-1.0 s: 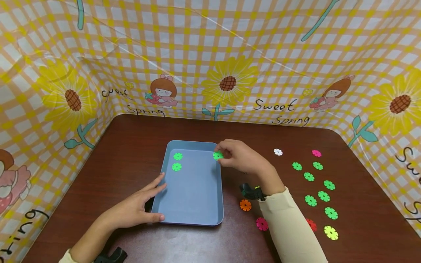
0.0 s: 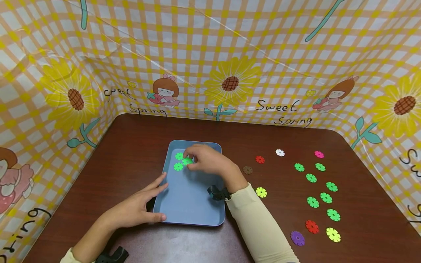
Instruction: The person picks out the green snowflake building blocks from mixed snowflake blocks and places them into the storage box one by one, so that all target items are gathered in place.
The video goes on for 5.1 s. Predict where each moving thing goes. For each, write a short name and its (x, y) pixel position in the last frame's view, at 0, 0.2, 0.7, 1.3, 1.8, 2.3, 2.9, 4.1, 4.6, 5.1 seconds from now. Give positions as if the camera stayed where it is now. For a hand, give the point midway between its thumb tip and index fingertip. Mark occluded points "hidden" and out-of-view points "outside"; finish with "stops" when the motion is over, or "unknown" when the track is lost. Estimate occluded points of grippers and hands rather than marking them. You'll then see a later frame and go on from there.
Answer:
green snowflake block: (187, 161) (184, 164) (179, 171) (179, 175) stops
right hand: (197, 162) (194, 165) (190, 173) (190, 176) (189, 177) (188, 177) (190, 172) (243, 159) (274, 162) (299, 166)

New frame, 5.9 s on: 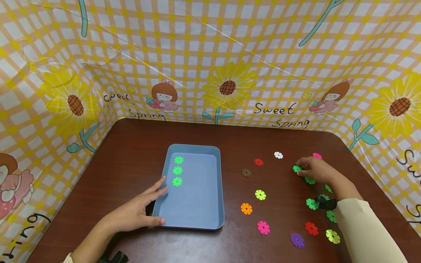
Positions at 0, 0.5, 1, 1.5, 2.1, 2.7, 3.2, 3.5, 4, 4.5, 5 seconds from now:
green snowflake block: (297, 169) (297, 169) (297, 169) (294, 167) (290, 166) (284, 165) (274, 163) (265, 163) (250, 162) (230, 164) (212, 165)
right hand: (306, 169) (305, 170) (305, 170) (301, 168) (297, 167) (292, 166) (282, 165) (275, 164) (260, 164) (240, 165) (222, 167)

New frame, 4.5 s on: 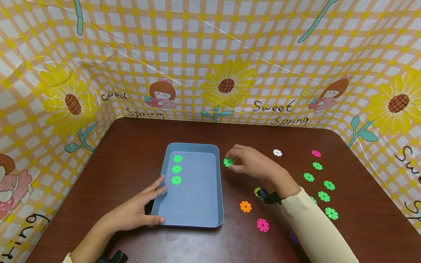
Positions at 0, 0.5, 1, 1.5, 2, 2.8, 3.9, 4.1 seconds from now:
green snowflake block: (229, 162) (211, 164) (193, 167) (181, 172) (177, 180) (175, 190) stops
right hand: (239, 163) (221, 165) (204, 167) (193, 172) (189, 181) (187, 190) stops

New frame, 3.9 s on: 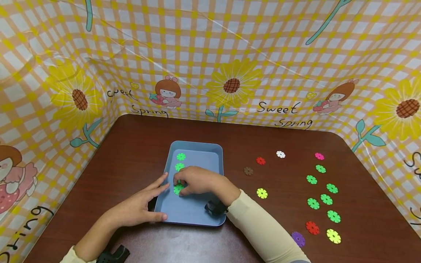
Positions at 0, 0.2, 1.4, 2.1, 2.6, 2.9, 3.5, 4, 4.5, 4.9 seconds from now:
right hand: (189, 190) (190, 190) (214, 172) (264, 176) (298, 185) (313, 189) (323, 194) (320, 202) (319, 202) (317, 201)

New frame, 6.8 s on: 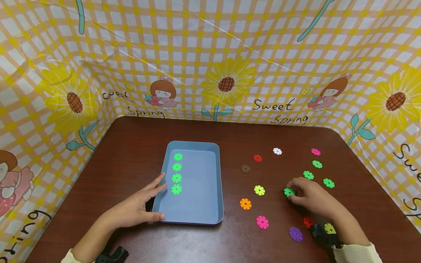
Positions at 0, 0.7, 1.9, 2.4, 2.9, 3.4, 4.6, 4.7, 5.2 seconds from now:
green snowflake block: (289, 192) (282, 192) (244, 184) (225, 174) (207, 172) (191, 173) (176, 191) (175, 193) (174, 200)
right hand: (296, 192) (288, 192) (253, 184) (235, 175) (217, 173) (202, 174) (187, 191) (186, 193) (185, 200)

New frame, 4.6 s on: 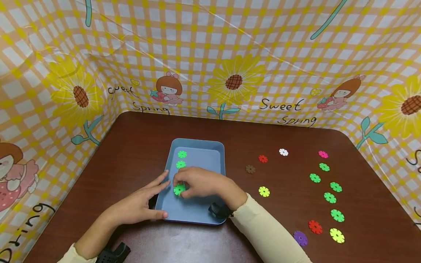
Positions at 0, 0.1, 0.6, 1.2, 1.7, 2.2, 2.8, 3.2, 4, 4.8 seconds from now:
green snowflake block: (180, 190) (179, 192) (177, 199) (177, 201) stops
right hand: (190, 191) (190, 193) (189, 200) (189, 201) (189, 200) (188, 198) (199, 178) (219, 167) (287, 166) (328, 165)

